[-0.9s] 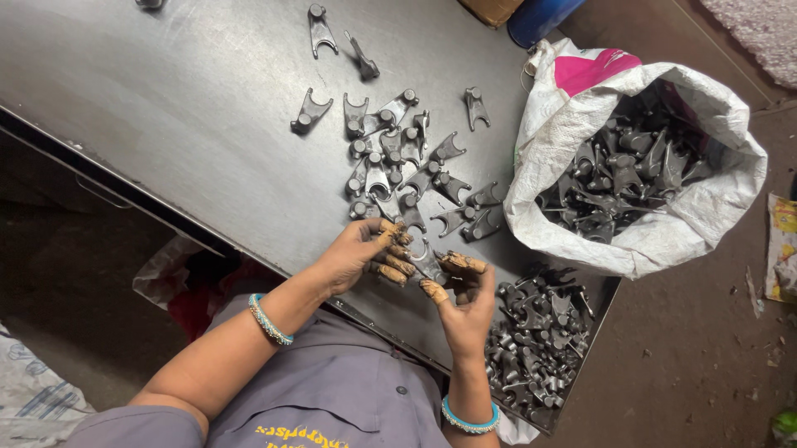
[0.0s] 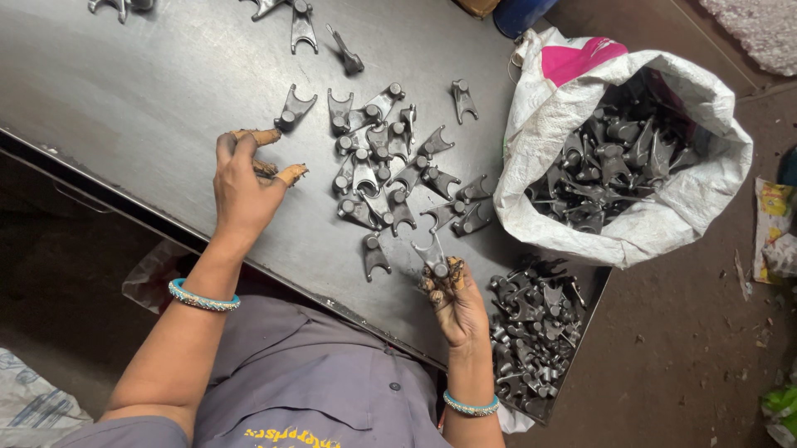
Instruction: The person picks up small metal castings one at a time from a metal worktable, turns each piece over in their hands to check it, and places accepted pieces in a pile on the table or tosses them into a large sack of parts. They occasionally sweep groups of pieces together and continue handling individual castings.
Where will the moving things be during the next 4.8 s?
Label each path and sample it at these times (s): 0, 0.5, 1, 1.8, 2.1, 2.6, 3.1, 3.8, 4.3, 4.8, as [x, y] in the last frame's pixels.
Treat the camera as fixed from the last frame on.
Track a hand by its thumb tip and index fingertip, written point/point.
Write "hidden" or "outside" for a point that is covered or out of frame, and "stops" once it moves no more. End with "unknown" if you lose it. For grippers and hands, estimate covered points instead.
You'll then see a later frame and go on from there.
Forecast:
grey forked metal casting: [435, 261] [532, 327] hidden hidden hidden hidden hidden hidden hidden hidden
grey forked metal casting: [294, 109] [294, 109] [238, 64] outside outside hidden hidden hidden hidden hidden
grey forked metal casting: [463, 100] [463, 100] [463, 100] [461, 88] [454, 94] [451, 216] [430, 263] [447, 277] hidden hidden
left hand: [304, 171]/[274, 135] [298, 172]/[272, 118] unknown
right hand: [459, 271]/[450, 264] [539, 321]/[552, 324] [616, 431]/[626, 443] [440, 96]/[464, 51] [442, 96]/[447, 72] [470, 226]/[490, 200] [449, 272]/[464, 245] [446, 260]/[448, 251] [399, 239]/[403, 202] [405, 250]/[418, 204]

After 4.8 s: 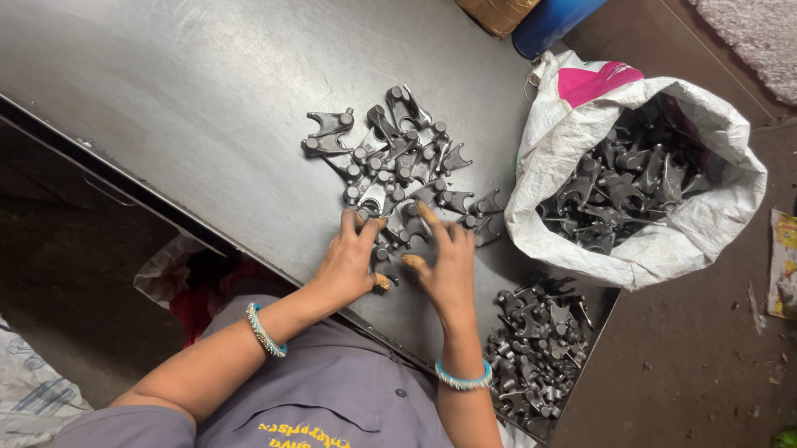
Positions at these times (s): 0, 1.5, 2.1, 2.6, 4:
grey forked metal casting: [385, 268] [385, 268] [385, 268] [385, 268] [419, 271]
grey forked metal casting: [415, 225] [418, 235] [453, 276] hidden hidden
left hand: [376, 276]/[382, 221] [374, 269]/[372, 217] [394, 271]/[400, 228] [379, 259]/[376, 216] [400, 252]/[404, 259]
right hand: [410, 262]/[426, 216] [403, 246]/[422, 227] [460, 292]/[462, 270] [541, 247]/[551, 217] [439, 281]/[437, 273]

